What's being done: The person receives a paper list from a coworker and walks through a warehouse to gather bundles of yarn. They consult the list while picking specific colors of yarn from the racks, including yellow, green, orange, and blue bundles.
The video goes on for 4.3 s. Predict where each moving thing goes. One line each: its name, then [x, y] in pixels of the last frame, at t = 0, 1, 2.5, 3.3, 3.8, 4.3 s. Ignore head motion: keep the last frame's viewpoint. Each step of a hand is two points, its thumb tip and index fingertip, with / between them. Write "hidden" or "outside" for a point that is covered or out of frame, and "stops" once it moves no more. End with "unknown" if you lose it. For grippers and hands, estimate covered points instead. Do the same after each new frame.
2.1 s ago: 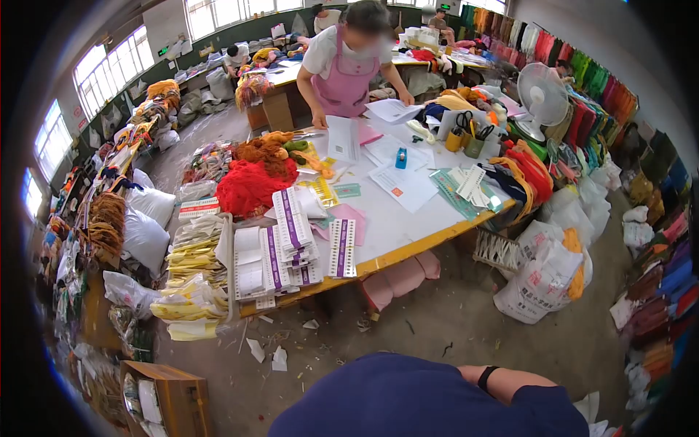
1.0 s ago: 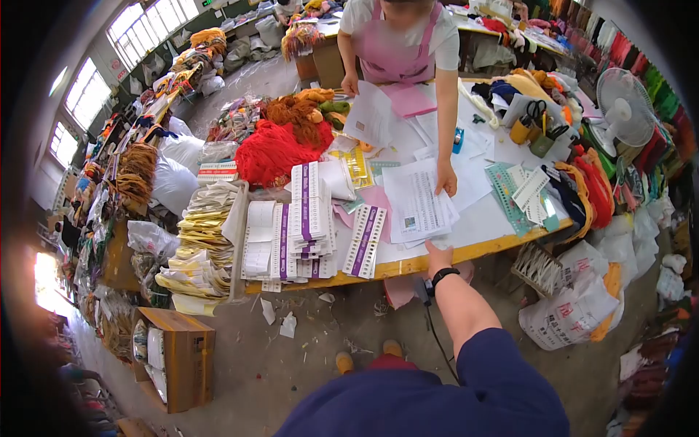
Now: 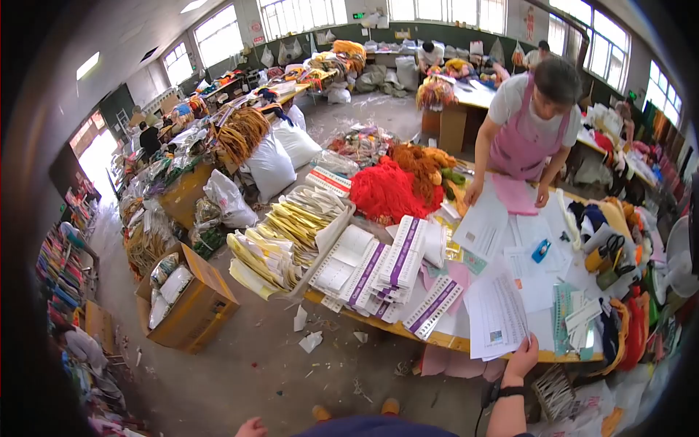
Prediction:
printed color list with picture: [497, 309] [186, 371] [169, 202] [216, 142] hidden hidden
white printed paper sheet: hidden hidden [192, 185] [262, 124] hidden hidden
left hand: [267, 431]/[260, 418] [175, 391]/[175, 377] [153, 214]/[156, 212] [204, 152]/[207, 155] unknown
right hand: [526, 339]/[531, 334] [204, 345]/[205, 341] [198, 185]/[199, 188] [273, 117]/[276, 121] unknown

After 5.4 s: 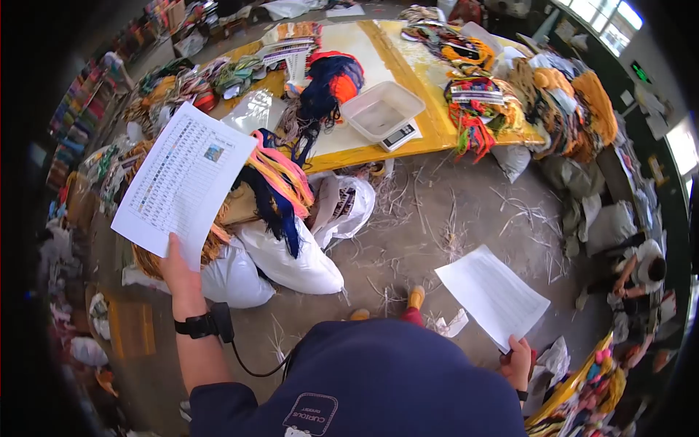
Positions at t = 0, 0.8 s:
printed color list with picture: [183, 182] [210, 212]
white printed paper sheet: [493, 296] [468, 85]
left hand: [171, 233]/[173, 226] [222, 259]/[221, 259]
right hand: [514, 335]/[513, 331] [502, 108]/[498, 107]

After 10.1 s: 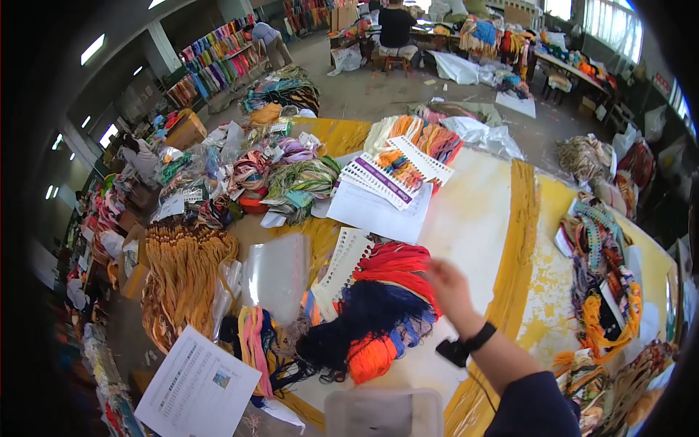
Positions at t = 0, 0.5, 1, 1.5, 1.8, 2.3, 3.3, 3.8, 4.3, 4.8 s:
printed color list with picture: [199, 388] [189, 399] outside hidden hidden hidden hidden hidden [107, 423] [87, 373]
left hand: outside/[200, 434] outside/[179, 426] outside unknown
right hand: [428, 273]/[426, 263] outside/[258, 408] outside outside unknown

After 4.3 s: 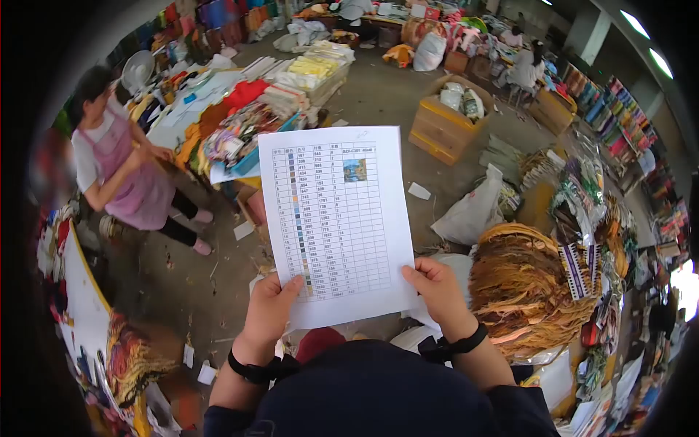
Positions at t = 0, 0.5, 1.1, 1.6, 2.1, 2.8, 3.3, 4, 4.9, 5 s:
printed color list with picture: [336, 226] [389, 107] [432, 63] [414, 43] [398, 20] [389, 13] [372, 7] [343, 3] [289, 4] [284, 4]
left hand: [299, 278]/[310, 274] [356, 129]/[363, 131] [414, 72]/[417, 75] [404, 49]/[406, 51] [389, 23]/[390, 26] [385, 14]/[386, 17] [370, 10]/[371, 12] [344, 6]/[344, 8] [293, 6]/[293, 7] [288, 5]/[288, 7]
right hand: [405, 270]/[399, 273] [429, 141]/[427, 147] [459, 83]/[458, 87] [438, 55]/[437, 58] [416, 27]/[417, 30] [406, 19]/[405, 21] [387, 11]/[386, 13] [358, 4]/[358, 5] [303, 3]/[304, 4] [298, 3]/[299, 3]

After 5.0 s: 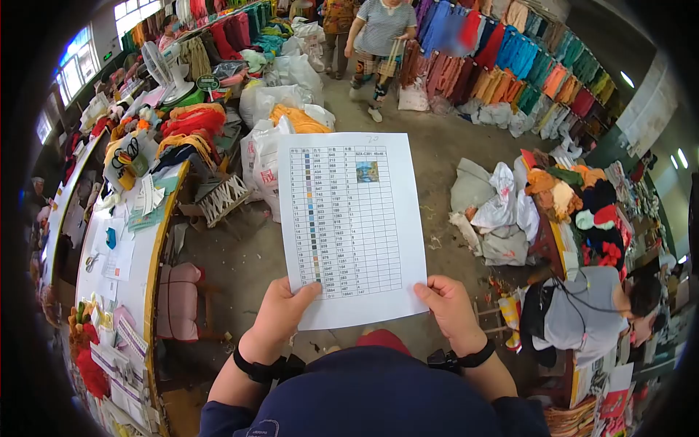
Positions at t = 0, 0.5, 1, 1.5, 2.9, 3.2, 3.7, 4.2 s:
printed color list with picture: [352, 229] [345, 107] [345, 76] [337, 52] [375, 24] [373, 23] [359, 21] [348, 16]
left hand: [319, 286]/[327, 281] [330, 141]/[334, 141] [331, 94]/[334, 96] [324, 62]/[326, 65] [368, 26]/[369, 29] [367, 24]/[367, 27] [359, 19]/[358, 22] [349, 15]/[349, 17]
right hand: [417, 288]/[416, 294] [399, 136]/[398, 143] [383, 98]/[383, 103] [363, 65]/[364, 68] [387, 27]/[386, 30] [384, 26]/[382, 28] [370, 21]/[369, 23] [359, 16]/[358, 17]

